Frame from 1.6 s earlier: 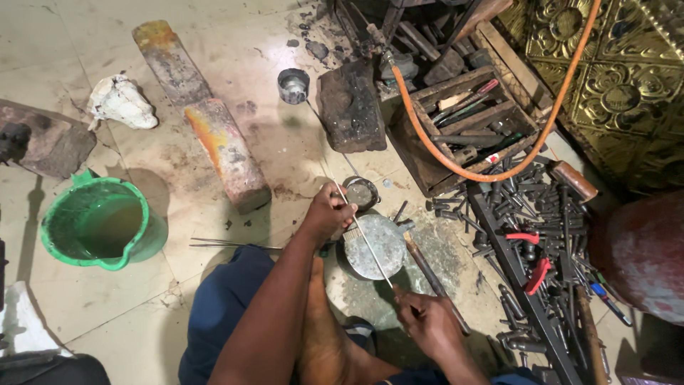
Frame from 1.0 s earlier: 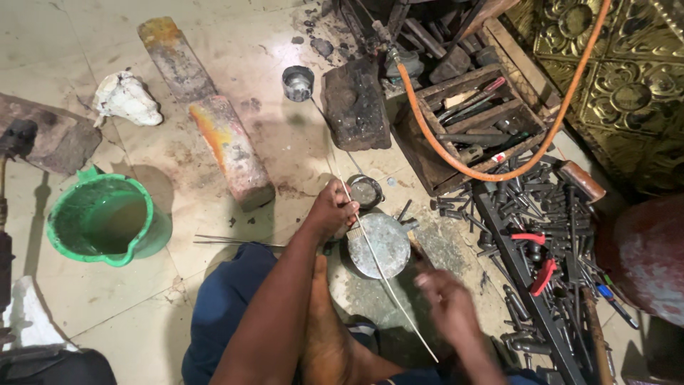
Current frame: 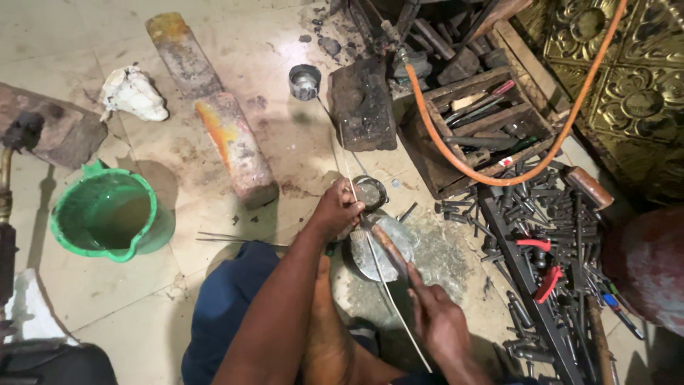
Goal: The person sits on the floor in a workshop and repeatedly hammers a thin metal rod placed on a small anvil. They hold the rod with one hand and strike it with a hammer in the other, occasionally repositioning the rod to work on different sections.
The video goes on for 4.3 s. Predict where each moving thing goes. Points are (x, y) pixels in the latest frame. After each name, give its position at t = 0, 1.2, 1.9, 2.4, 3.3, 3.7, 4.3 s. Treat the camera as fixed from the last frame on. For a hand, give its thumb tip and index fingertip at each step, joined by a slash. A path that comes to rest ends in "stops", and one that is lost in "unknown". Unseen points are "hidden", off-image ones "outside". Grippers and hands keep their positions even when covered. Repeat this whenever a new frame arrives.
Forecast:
wooden-handled hammer: (398, 262) (431, 276) (402, 273) (434, 265) (438, 283) stops
left hand: (362, 204)/(357, 191) (358, 206)/(352, 192) (356, 207)/(348, 196) (356, 207)/(349, 196) (351, 205)/(342, 195) (353, 205)/(343, 195) (360, 206)/(349, 195)
right hand: (421, 292)/(420, 261) (425, 305)/(431, 278) (411, 300)/(413, 273) (437, 291)/(441, 270) (396, 313)/(394, 311) (407, 307)/(401, 294) (409, 303)/(403, 283)

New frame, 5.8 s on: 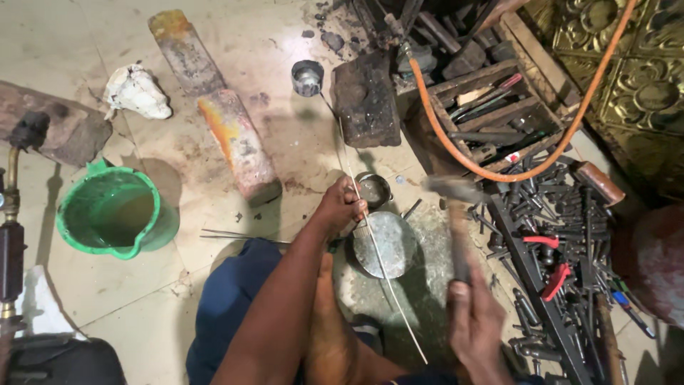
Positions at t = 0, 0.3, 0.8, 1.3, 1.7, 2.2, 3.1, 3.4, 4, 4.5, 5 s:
wooden-handled hammer: (460, 248) (441, 251) (412, 273) (446, 266) (426, 269) (433, 257) (452, 277) (452, 277) (455, 281) (428, 260) (421, 265)
right hand: (450, 288)/(454, 265) (445, 283)/(451, 260) (447, 292)/(453, 265) (439, 292)/(445, 265) (428, 287)/(430, 271) (437, 278)/(441, 257) (420, 297)/(412, 296) (419, 293)/(412, 292) (447, 286)/(456, 275) (430, 285)/(441, 253) (427, 284)/(427, 263)

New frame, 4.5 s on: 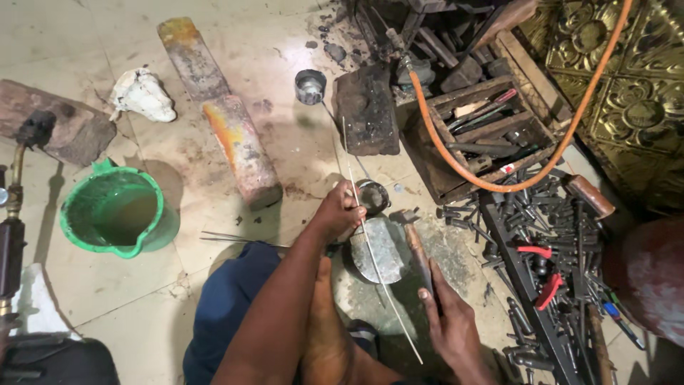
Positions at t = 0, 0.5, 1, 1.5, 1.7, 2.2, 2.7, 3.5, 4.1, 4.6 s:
wooden-handled hammer: (424, 267) (417, 272) (423, 270) (398, 278) (432, 277) (406, 271) (452, 285) (449, 277) (464, 274) (417, 270)
right hand: (426, 293)/(437, 261) (423, 292)/(423, 271) (422, 293)/(429, 267) (418, 302)/(421, 273) (423, 298)/(426, 277) (419, 286)/(422, 265) (453, 290)/(455, 281) (411, 297)/(403, 288) (456, 294)/(466, 280) (428, 294)/(432, 263)

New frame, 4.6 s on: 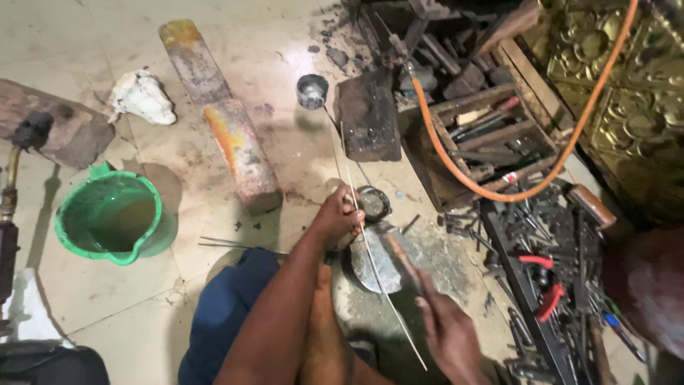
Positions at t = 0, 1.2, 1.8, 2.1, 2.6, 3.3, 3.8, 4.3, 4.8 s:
thin silver metal rod: (366, 243) (364, 247) (364, 249) (364, 248) (363, 250) (360, 249) (360, 247) (358, 237) (439, 228)
wooden-handled hammer: (417, 278) (445, 277) (434, 287) (423, 286) (467, 297) (429, 298) (428, 286) (463, 309) (501, 375)
left hand: (362, 214)/(357, 199) (360, 218)/(355, 201) (363, 220)/(359, 201) (362, 220)/(359, 201) (361, 221)/(359, 203) (359, 220)/(357, 203) (358, 220)/(356, 201) (364, 217)/(361, 198) (467, 241)/(461, 218)
right hand: (427, 302)/(432, 271) (443, 307)/(454, 278) (438, 319)/(447, 291) (428, 318)/(434, 287) (440, 317)/(444, 296) (427, 322)/(429, 294) (416, 313)/(420, 283) (468, 321)/(458, 316) (453, 330)/(443, 308)

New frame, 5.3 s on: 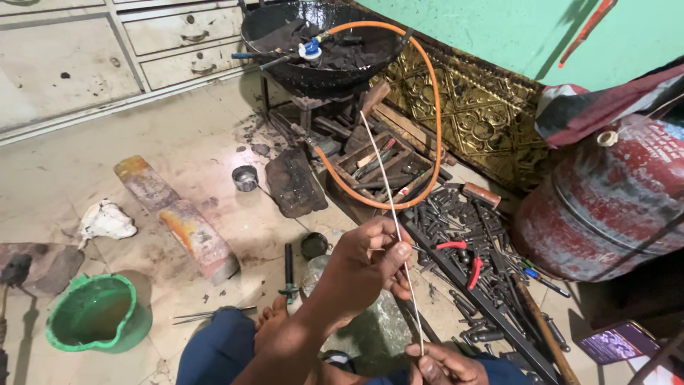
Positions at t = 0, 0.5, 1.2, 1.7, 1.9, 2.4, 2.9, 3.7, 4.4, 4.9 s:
thin silver metal rod: (401, 241) (395, 247) (360, 259) (326, 264) (323, 266) (321, 285) (326, 287) (328, 285) (318, 283) (330, 272)
left hand: (407, 247)/(409, 248) (389, 248)/(398, 250) (371, 276)/(370, 258) (302, 237)/(306, 240) (300, 242)/(302, 246) (292, 265)/(293, 270) (302, 262)/(301, 264) (327, 269)/(320, 265) (311, 256)/(300, 261) (335, 261)/(325, 258)
right hand: (423, 359)/(414, 346) (429, 358)/(421, 346) (419, 356)/(410, 332) (382, 305)/(382, 305) (377, 302)/(379, 303) (385, 318)/(378, 313) (377, 319)/(377, 326) (358, 330)/(355, 336) (345, 298)/(341, 283) (361, 319)/(355, 305)

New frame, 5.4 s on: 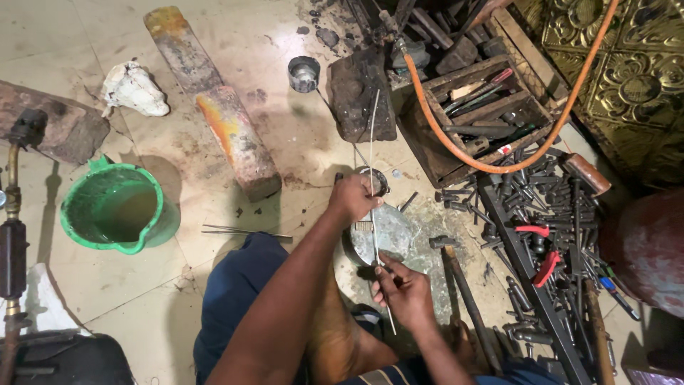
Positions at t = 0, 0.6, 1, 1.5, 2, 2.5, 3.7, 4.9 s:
wooden-handled hammer: (467, 296) (467, 296) (467, 296) (467, 296) (467, 296) (450, 263) (421, 250) (419, 254)
right hand: (379, 272)/(378, 254) (372, 272)/(376, 257) (378, 273)/(379, 259) (379, 279)/(380, 264) (409, 275)/(418, 264) (447, 285)/(461, 259) (428, 283)/(435, 252) (422, 285)/(429, 255)

